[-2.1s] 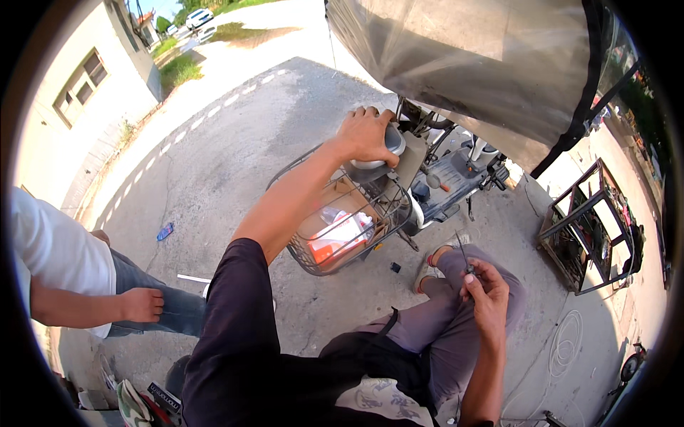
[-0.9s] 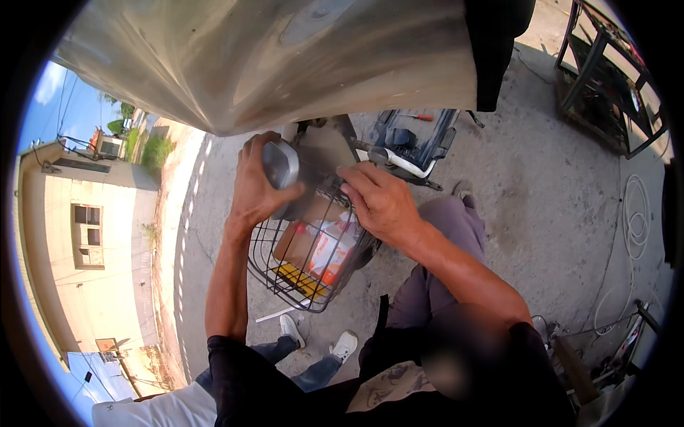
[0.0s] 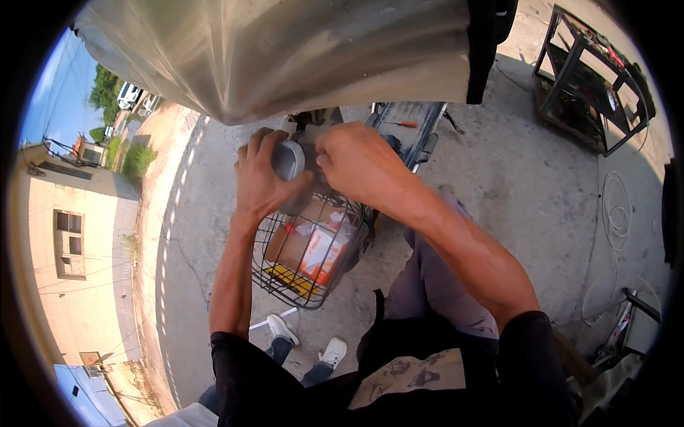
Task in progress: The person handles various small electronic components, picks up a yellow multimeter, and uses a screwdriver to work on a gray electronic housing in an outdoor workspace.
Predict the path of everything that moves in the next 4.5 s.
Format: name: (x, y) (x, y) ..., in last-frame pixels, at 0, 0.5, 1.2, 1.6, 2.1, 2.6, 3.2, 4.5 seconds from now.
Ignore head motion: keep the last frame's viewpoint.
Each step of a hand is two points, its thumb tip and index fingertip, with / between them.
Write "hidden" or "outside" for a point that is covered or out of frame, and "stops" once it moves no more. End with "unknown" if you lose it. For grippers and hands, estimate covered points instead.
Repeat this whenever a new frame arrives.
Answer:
gray headlight housing: (291, 169) (289, 175) (289, 179) (287, 180) (287, 181) (288, 182) (293, 181) (294, 190)
black-handled screwdriver: hidden hidden (337, 144) (349, 131) (343, 176) (331, 176) hidden hidden
left hand: (304, 173)/(284, 136) (300, 174)/(292, 141) (304, 152)/(287, 140) (302, 144)/(284, 139) (297, 140)/(284, 136) (297, 137)/(287, 135) (298, 137)/(289, 137) (302, 141)/(293, 130)
right hand: (325, 166)/(325, 157) (317, 175)/(316, 168) (332, 155)/(332, 143) (353, 136)/(347, 126) (348, 181)/(345, 169) (342, 188)/(338, 172) (350, 211)/(335, 195) (300, 163)/(295, 161)

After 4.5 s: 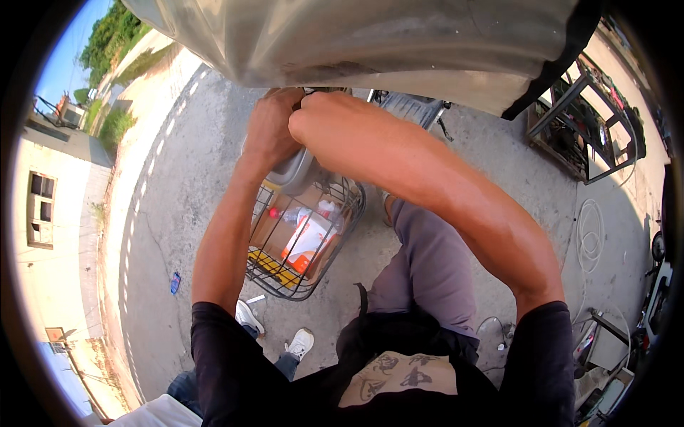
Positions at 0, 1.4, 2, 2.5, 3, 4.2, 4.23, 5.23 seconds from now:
black-handled screwdriver: hidden (319, 117) (352, 120) (347, 146) (341, 151) (355, 142) (362, 144) (289, 134)
left hand: (313, 120)/(303, 107) (315, 129)/(317, 116) (326, 133)/(314, 117) (317, 128)/(304, 118) (326, 131)/(313, 118) (318, 115)/(304, 115) (317, 113)/(302, 114) (313, 115)/(317, 106)
right hand: (321, 141)/(313, 139) (322, 127)/(321, 108) (346, 124)/(354, 107) (342, 151)/(353, 138) (340, 164)/(340, 151) (351, 151)/(361, 139) (354, 153)/(365, 142) (286, 145)/(285, 131)

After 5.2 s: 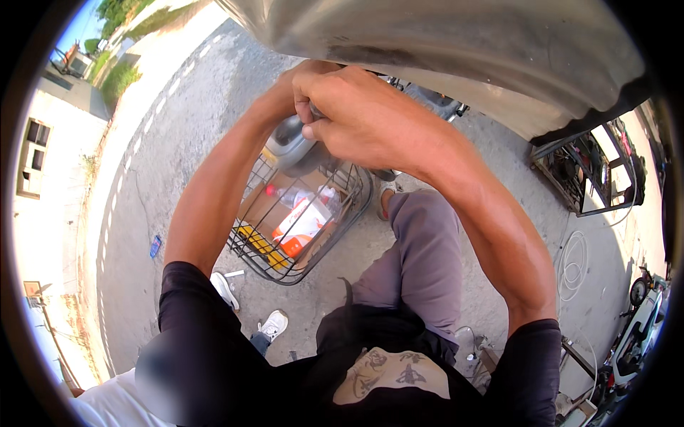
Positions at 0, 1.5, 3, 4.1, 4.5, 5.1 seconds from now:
gray headlight housing: (296, 144) (327, 134) (323, 128) (284, 124) (280, 121) (278, 121)
black-handled screwdriver: (314, 112) (382, 167) (360, 218) (387, 151) (379, 129) (370, 113)
left hand: (334, 97)/(339, 89) (309, 139)/(290, 115) (348, 151)/(300, 93) (284, 127)/(253, 96) (263, 116)/(250, 93) (259, 115)/(251, 93)
right hand: (309, 124)/(311, 109) (388, 177)/(387, 152) (352, 199)/(346, 203) (388, 163)/(388, 144) (382, 138)/(377, 123) (376, 125)/(371, 112)

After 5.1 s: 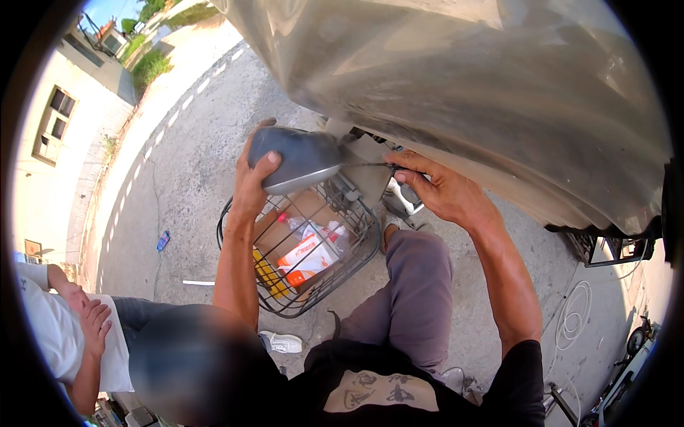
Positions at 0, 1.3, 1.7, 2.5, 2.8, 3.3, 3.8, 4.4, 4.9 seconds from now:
gray headlight housing: (296, 159) (298, 156) (297, 157) (296, 157) (297, 159) (303, 163) (304, 164) (303, 162) (309, 165)
black-handled screwdriver: (390, 165) (390, 159) (383, 182) (376, 157) (350, 179) (370, 184) (357, 196) (353, 196) (375, 180)
left hand: (276, 153)/(272, 123) (278, 150)/(277, 122) (276, 152)/(276, 125) (278, 153)/(282, 123) (280, 155)/(280, 125) (293, 164)/(282, 127) (289, 159)/(279, 129) (293, 157)/(280, 128) (301, 165)/(282, 129)
right hand: (394, 181)/(392, 163) (396, 176)/(379, 161) (384, 192)/(376, 173) (390, 161)/(368, 148) (357, 187)/(354, 177) (366, 191)/(367, 185) (344, 200)/(344, 189) (343, 198)/(339, 188) (383, 187)/(390, 181)

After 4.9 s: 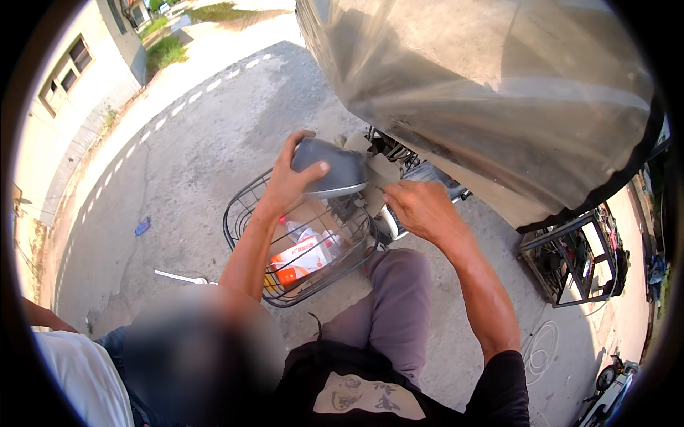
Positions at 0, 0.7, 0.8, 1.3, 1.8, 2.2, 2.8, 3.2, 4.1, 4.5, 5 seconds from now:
black-handled screwdriver: (383, 191) (383, 180) (382, 180) (378, 180) (365, 166) (353, 193) hidden hidden hidden hidden (362, 204)
left hand: (326, 165)/(312, 134) (319, 161)/(310, 134) (319, 159)/(310, 133) (318, 158)/(308, 133) (322, 162)/(308, 135) (328, 161)/(312, 134) (334, 172)/(317, 135) (333, 168)/(311, 134) (338, 177)/(323, 138) (336, 178)/(320, 137) (328, 172)/(312, 136)
right hand: (389, 197)/(393, 194) (361, 181)/(389, 183) (361, 182)/(390, 185) (354, 185)/(382, 183) (353, 186)/(373, 189) (358, 194)/(374, 205) (358, 199)/(369, 205) (358, 201)/(371, 208) (360, 202)/(377, 197) (359, 199)/(370, 202) (367, 207)/(367, 203)

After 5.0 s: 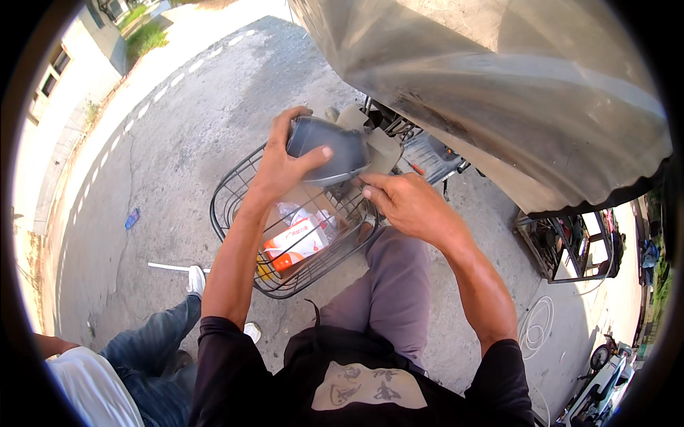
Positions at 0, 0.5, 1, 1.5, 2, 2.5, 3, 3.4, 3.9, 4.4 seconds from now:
black-handled screwdriver: (363, 185) (339, 179) (350, 130) (369, 120) hidden hidden hidden hidden (373, 185) (382, 181)
left hand: (325, 150)/(305, 112) (314, 134)/(299, 109) (303, 110)/(293, 111) (346, 179)/(350, 115) (338, 181)/(362, 132) (343, 177)/(365, 123) (339, 173)/(362, 117) (335, 171)/(357, 107) (341, 165)/(351, 102) (350, 165)/(342, 107)
right hand: (369, 189)/(369, 184) (336, 198)/(347, 173) (365, 145)/(365, 140) (380, 123)/(381, 110) (379, 115)/(376, 98) (390, 109)/(387, 91) (399, 104)/(396, 89) (411, 143)/(408, 134) (375, 195)/(374, 183) (385, 191)/(386, 180)

